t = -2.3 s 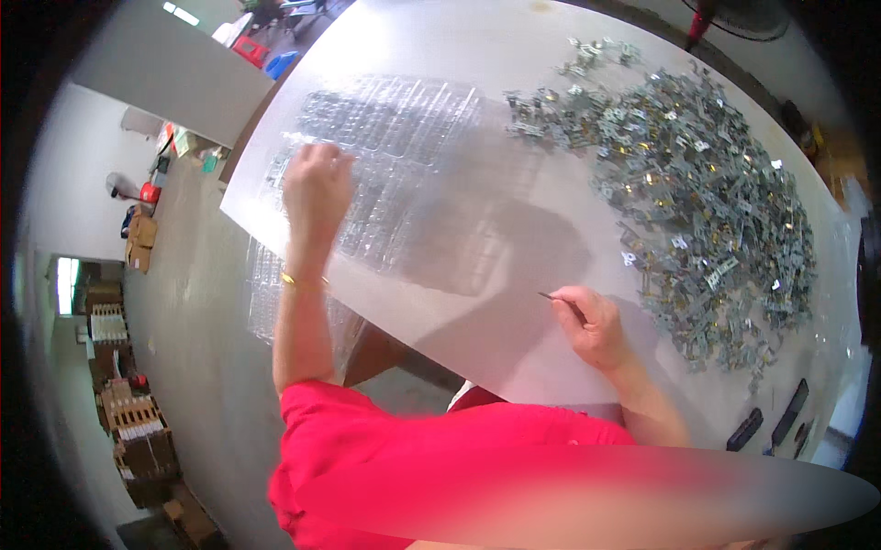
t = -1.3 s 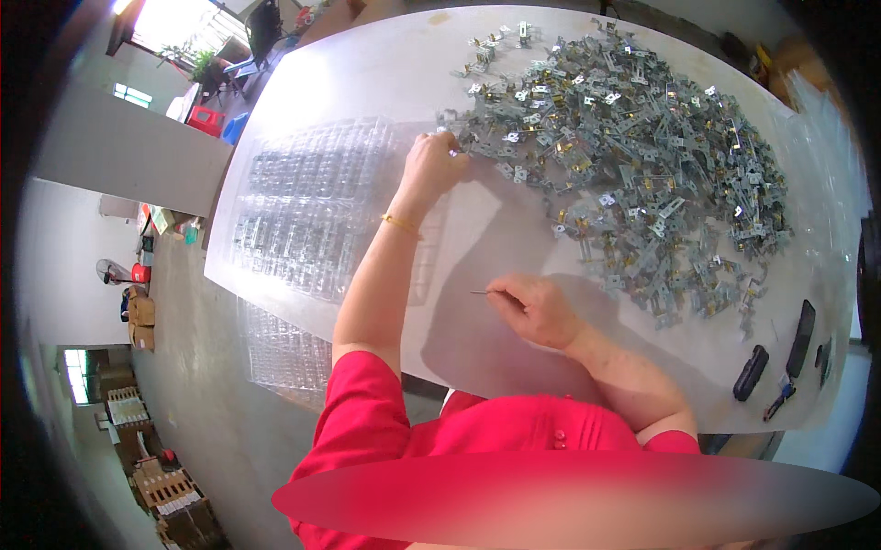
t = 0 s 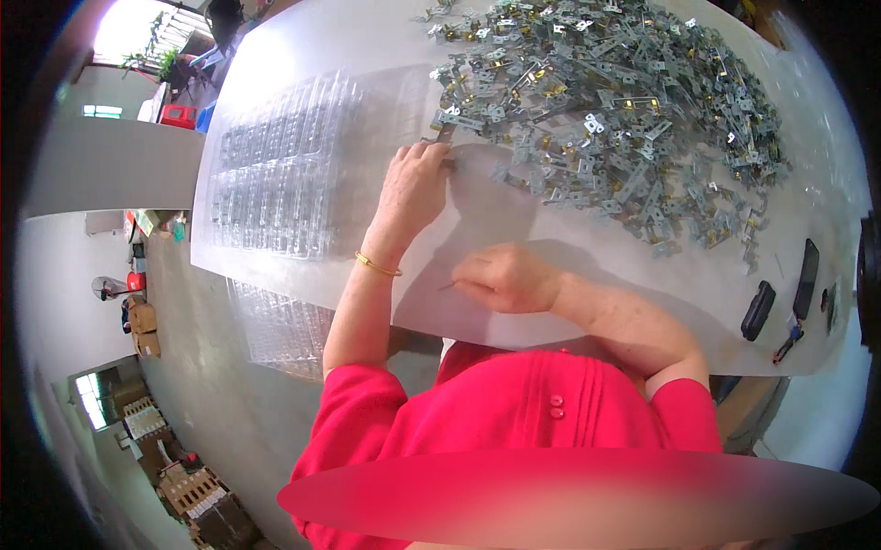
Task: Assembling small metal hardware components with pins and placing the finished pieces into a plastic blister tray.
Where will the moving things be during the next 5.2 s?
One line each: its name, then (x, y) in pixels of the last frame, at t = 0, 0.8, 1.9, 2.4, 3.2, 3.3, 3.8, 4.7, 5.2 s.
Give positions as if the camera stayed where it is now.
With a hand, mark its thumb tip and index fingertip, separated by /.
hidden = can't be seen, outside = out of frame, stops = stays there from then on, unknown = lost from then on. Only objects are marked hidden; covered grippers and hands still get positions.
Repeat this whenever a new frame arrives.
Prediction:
thin metal pin tool: (449, 285) (562, 91) (567, 82) (572, 68) (601, 55) (607, 55) (558, 81) (576, 94) (559, 103)
small metal hinge bracket: (445, 148) (525, 83) (531, 82) (535, 80) (565, 112) (543, 100) (532, 75) (574, 106) (546, 102)
left hand: (443, 173)/(445, 152) (544, 115)/(521, 108) (533, 103)/(521, 85) (528, 98)/(529, 93) (558, 133)/(561, 115) (546, 119)/(541, 94) (525, 98)/(512, 70) (553, 135)/(575, 116) (546, 128)/(541, 94)
right hand: (464, 289)/(463, 282) (575, 112)/(576, 102) (583, 95)/(588, 86) (583, 100)/(583, 78) (597, 77)/(601, 74) (606, 73)/(609, 73) (574, 96)/(580, 95) (581, 98)/(571, 105) (567, 118)/(573, 108)

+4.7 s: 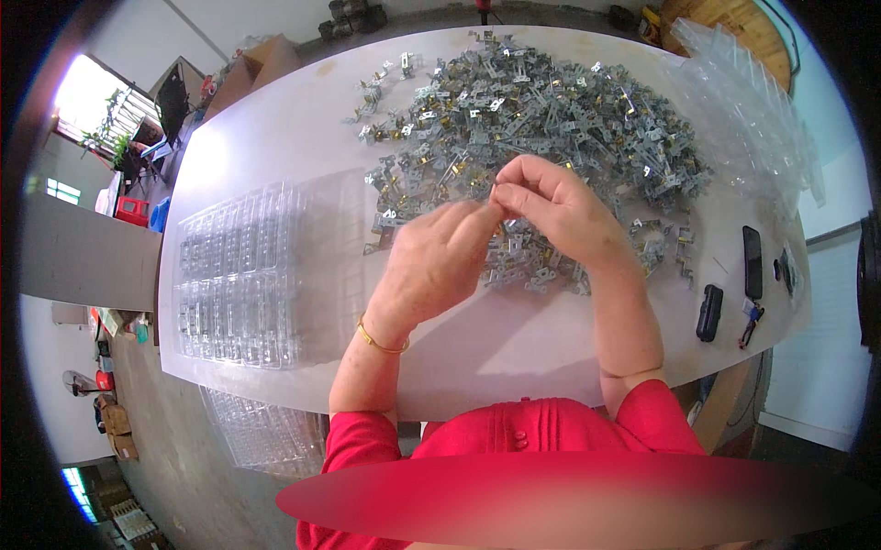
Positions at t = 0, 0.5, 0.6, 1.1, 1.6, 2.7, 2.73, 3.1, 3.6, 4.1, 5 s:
thin metal pin tool: (494, 186) (480, 200) (487, 186) (509, 150) (474, 181) (484, 176) (488, 171) (474, 179) (476, 185) (482, 191) (500, 153)
small metal hinge bracket: (493, 203) (469, 202) (474, 193) (458, 177) (439, 194) (480, 203) (477, 199) (440, 188) (461, 193) (487, 212) (487, 199)
left hand: (480, 227)/(495, 208) (473, 221)/(464, 190) (465, 209)/(461, 183) (445, 193)/(452, 145) (423, 177)/(455, 176) (481, 211)/(478, 210) (476, 208)/(477, 208) (427, 180)/(457, 190) (448, 192)/(466, 200) (488, 228)/(483, 218) (476, 232)/(491, 179)
right hand: (499, 189)/(492, 197) (489, 212)/(493, 202) (492, 206)/(497, 196) (520, 155)/(506, 156) (489, 188)/(491, 188) (494, 181)/(498, 171) (497, 179)/(501, 171) (490, 188)/(493, 184) (496, 192)/(495, 185) (494, 198)/(488, 189) (512, 165)/(511, 157)

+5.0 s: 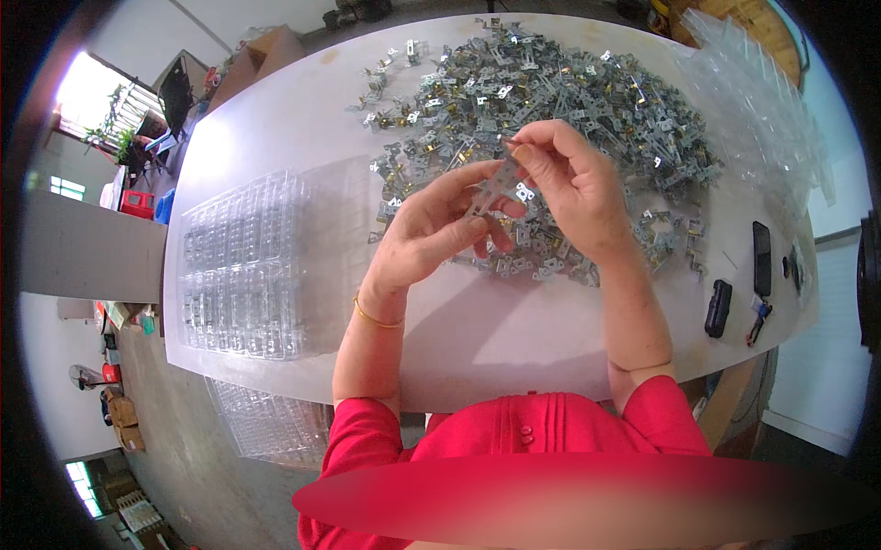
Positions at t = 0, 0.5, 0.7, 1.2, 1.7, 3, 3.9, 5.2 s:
thin metal pin tool: (508, 140) (487, 170) (485, 192) (489, 189) (532, 156) (404, 366) (405, 366) (396, 374)
small metal hinge bracket: (494, 187) (473, 166) (479, 172) (479, 174) (516, 192) (195, 236) (199, 237) hidden
left hand: (483, 221)/(499, 167) (485, 204)/(467, 142) (485, 209)/(470, 147) (482, 205)/(472, 148) (507, 234)/(520, 177) (194, 237)/(192, 239) (209, 245)/(203, 245) (434, 253)/(430, 244)
right hand: (520, 152)/(519, 144) (506, 180)/(509, 175) (501, 191)/(507, 190) (508, 188)/(514, 184) (543, 164)/(533, 158) (418, 359)/(413, 357) (420, 362)/(415, 357) (422, 372)/(411, 368)

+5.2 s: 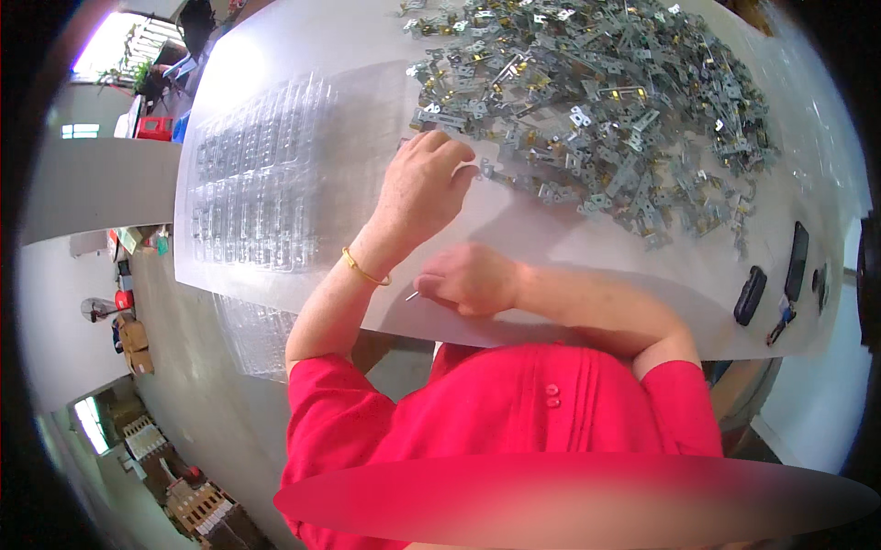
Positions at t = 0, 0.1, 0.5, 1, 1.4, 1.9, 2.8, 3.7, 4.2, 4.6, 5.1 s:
thin metal pin tool: (412, 296) (411, 298) (412, 302) (406, 305) (420, 301) (552, 103) (568, 83) (559, 87) (590, 60) (561, 75) (567, 83)
small metal hinge bracket: (501, 176) (502, 174) (512, 192) (515, 226) (521, 172) (523, 90) (536, 92) (549, 93) (529, 75) (534, 74) (552, 83)
left hand: (471, 167)/(467, 156) (482, 175)/(477, 156) (485, 195)/(476, 183) (496, 211)/(497, 196) (490, 177)/(493, 161) (503, 105)/(516, 66) (546, 113)/(528, 80) (535, 111)/(540, 75) (535, 100)/(533, 85) (536, 100)/(532, 82) (533, 111)/(538, 74)
right hand: (440, 297)/(429, 291) (439, 297)/(426, 292) (439, 301)/(424, 298) (434, 302)/(426, 299) (443, 308)/(437, 301) (563, 124)/(566, 111) (584, 90)/(587, 86) (578, 98)/(583, 87) (598, 80)/(601, 73) (580, 88)/(582, 84) (585, 93)/(575, 86)

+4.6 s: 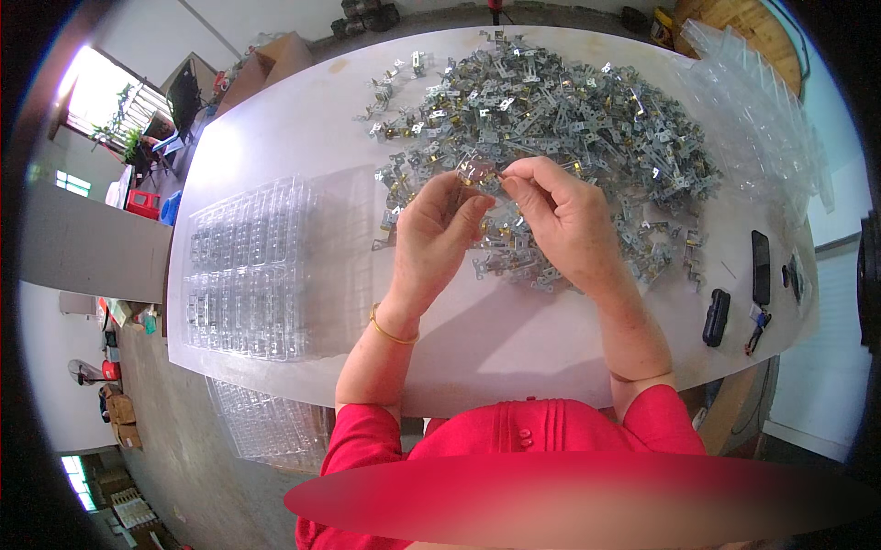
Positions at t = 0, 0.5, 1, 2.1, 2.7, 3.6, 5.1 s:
thin metal pin tool: (497, 175) (503, 179) (510, 183) (518, 150) (477, 185) (480, 197) (497, 201)
small metal hinge bracket: (476, 176) (489, 183) (514, 212) (462, 183) (459, 190) (475, 197) (492, 211)
left hand: (481, 197)/(477, 181) (480, 207)/(480, 175) (500, 230)/(503, 214) (448, 192)/(451, 145) (451, 186)/(469, 176) (477, 206)/(484, 182) (486, 224)/(493, 209)
right hand: (513, 183)/(515, 178) (519, 186)/(511, 181) (516, 188)/(517, 194) (521, 161)/(511, 166) (495, 197)/(496, 192) (494, 204)/(497, 191) (514, 199)/(503, 193)

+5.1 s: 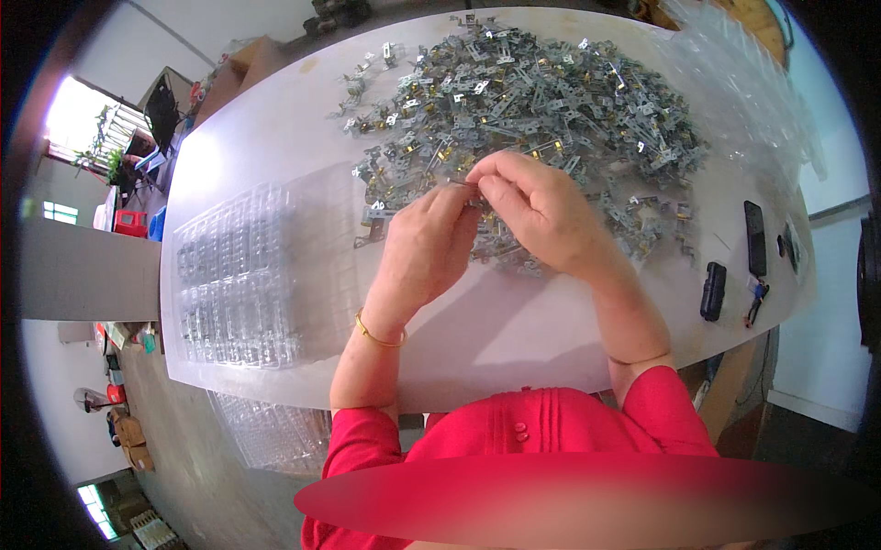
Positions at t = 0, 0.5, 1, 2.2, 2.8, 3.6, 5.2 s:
thin metal pin tool: (475, 187) (476, 160) (490, 151) (477, 179) (495, 148) (522, 130) (403, 362)
small metal hinge bracket: (472, 198) (472, 191) (472, 189) (464, 174) (471, 163) (504, 167) (208, 317)
left hand: (467, 212)/(473, 195) (466, 203)/(459, 193) (475, 211)/(473, 174) (472, 206)/(456, 151) (466, 208)/(465, 154) (498, 203)/(476, 188) (210, 330)/(210, 329)
right hand: (493, 184)/(481, 178) (487, 167)/(491, 155) (500, 153)/(498, 151) (493, 181)/(501, 183) (512, 156)/(514, 151) (532, 141)/(528, 138) (415, 356)/(413, 351)

